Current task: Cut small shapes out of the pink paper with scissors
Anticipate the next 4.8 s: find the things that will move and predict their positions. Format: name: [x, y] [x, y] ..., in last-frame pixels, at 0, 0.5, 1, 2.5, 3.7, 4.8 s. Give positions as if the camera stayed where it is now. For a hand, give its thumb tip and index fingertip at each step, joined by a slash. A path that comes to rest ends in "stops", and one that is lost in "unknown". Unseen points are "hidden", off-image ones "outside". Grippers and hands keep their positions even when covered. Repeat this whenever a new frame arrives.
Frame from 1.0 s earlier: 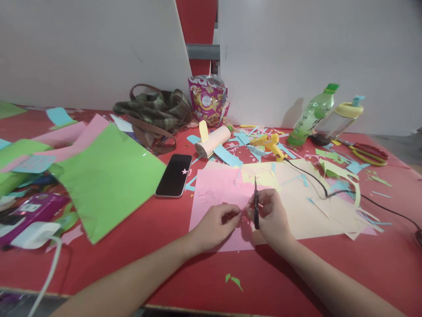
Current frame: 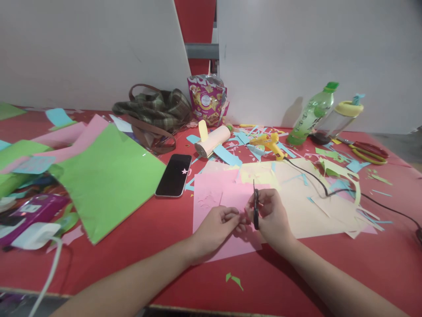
black-handled scissors: [255, 205] [253, 208] [251, 209] [255, 199] [240, 213] [238, 218]
small pink paper sheet: [237, 196] [240, 196] [241, 195] [222, 187] [215, 177] [217, 176]
left hand: [247, 215]/[249, 227] [247, 220]/[250, 228] [245, 214]/[245, 233] [231, 200]/[235, 207] [224, 194]/[221, 196] [218, 195]/[217, 188]
right hand: [248, 211]/[261, 202] [248, 212]/[259, 203] [247, 216]/[257, 205] [246, 205]/[258, 199] [240, 217]/[243, 219] [237, 226]/[245, 220]

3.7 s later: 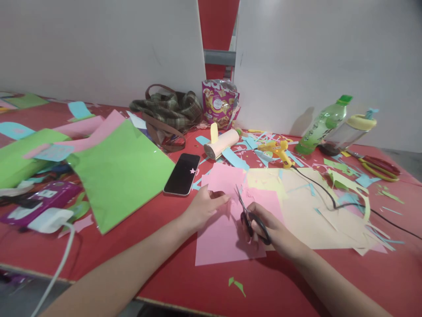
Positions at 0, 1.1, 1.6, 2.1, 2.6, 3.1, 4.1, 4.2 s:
black-handled scissors: [248, 217] [246, 222] [252, 213] [252, 212] [249, 216] [245, 221] [267, 196] [268, 196]
small pink paper sheet: [224, 179] [227, 179] [242, 166] [247, 173] [248, 182] [242, 191] [246, 186] [215, 175]
left hand: [232, 197]/[229, 198] [227, 197]/[226, 190] [234, 184]/[238, 172] [236, 190]/[241, 178] [234, 197]/[245, 191] [227, 207]/[234, 206] [240, 183]/[246, 165] [244, 187]/[249, 175]
right hand: [248, 221]/[250, 224] [245, 230]/[252, 224] [252, 221]/[259, 218] [259, 226]/[255, 217] [251, 230]/[254, 220] [249, 237]/[256, 228] [265, 205]/[269, 200] [261, 207]/[270, 199]

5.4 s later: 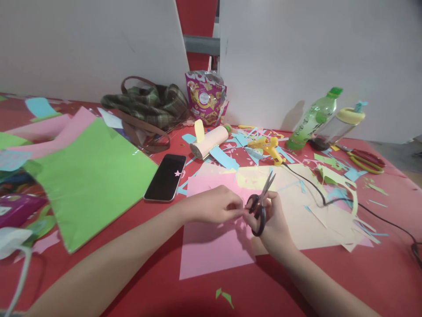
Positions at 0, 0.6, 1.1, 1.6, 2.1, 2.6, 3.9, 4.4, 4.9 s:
black-handled scissors: [261, 201] [266, 200] [252, 204] [247, 209] [248, 209] [248, 209] [250, 211] [247, 215] [246, 216]
tiny pink paper cutout: [245, 209] [246, 211] [233, 169] [242, 182] [243, 183] [243, 181] [244, 185] [239, 188] [238, 188]
left hand: [246, 212]/[236, 222] [244, 214]/[239, 227] [233, 172]/[232, 187] [238, 184]/[233, 200] [239, 186]/[235, 202] [239, 185]/[232, 202] [242, 188]/[240, 203] [240, 189]/[231, 205] [236, 193]/[235, 207]
right hand: [245, 211]/[261, 204] [249, 208]/[266, 202] [252, 217]/[254, 210] [246, 224]/[248, 215] [253, 218]/[250, 216] [251, 219]/[251, 217] [262, 225]/[253, 222] [255, 227]/[250, 224] [256, 230]/[250, 224]

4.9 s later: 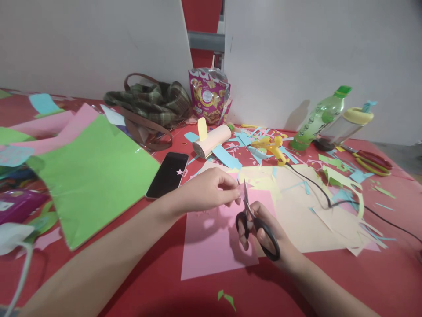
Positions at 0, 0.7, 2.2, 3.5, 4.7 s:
black-handled scissors: [250, 217] [251, 217] [255, 214] [254, 213] [267, 205]
tiny pink paper cutout: [242, 188] [242, 189] [250, 189] [252, 190] [249, 216]
left hand: [241, 193]/[238, 208] [241, 195]/[242, 209] [247, 196]/[243, 213] [255, 194]/[246, 215] [248, 224]/[246, 241]
right hand: [261, 232]/[254, 225] [259, 232]/[253, 224] [261, 224]/[255, 221] [254, 221]/[255, 223] [252, 215]/[266, 206]

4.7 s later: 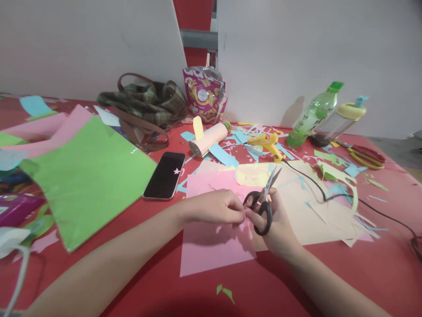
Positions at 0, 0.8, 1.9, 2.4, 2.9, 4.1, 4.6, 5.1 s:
black-handled scissors: [263, 200] [263, 198] [245, 209] stops
tiny pink paper cutout: [245, 211] [248, 203] [238, 183] stops
left hand: [244, 220]/[242, 235] [245, 202]/[237, 213] [236, 183]/[229, 196] [237, 184]/[232, 196] stops
right hand: [248, 211]/[262, 202] [249, 205]/[264, 199] [254, 231]/[247, 214] [257, 230]/[248, 214] [256, 228]/[246, 214] [252, 223]/[248, 216] stops

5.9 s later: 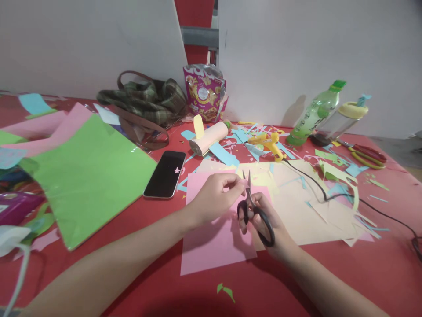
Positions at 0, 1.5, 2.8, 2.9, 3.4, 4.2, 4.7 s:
black-handled scissors: [251, 205] [249, 206] [270, 193] stops
tiny pink paper cutout: [246, 183] [247, 185] [252, 200] [251, 201] [253, 200] [252, 199] [251, 197]
left hand: [245, 182]/[240, 199] [248, 186]/[244, 203] [249, 202]/[244, 216] [249, 203]/[244, 216] [249, 201]/[245, 213] [251, 198]/[246, 212] [251, 194]/[246, 207]
right hand: [256, 216]/[254, 211] [247, 214]/[252, 212] [253, 204]/[268, 198] [252, 204]/[267, 199] [255, 202]/[269, 196] [256, 201]/[271, 196] [254, 201]/[267, 197]

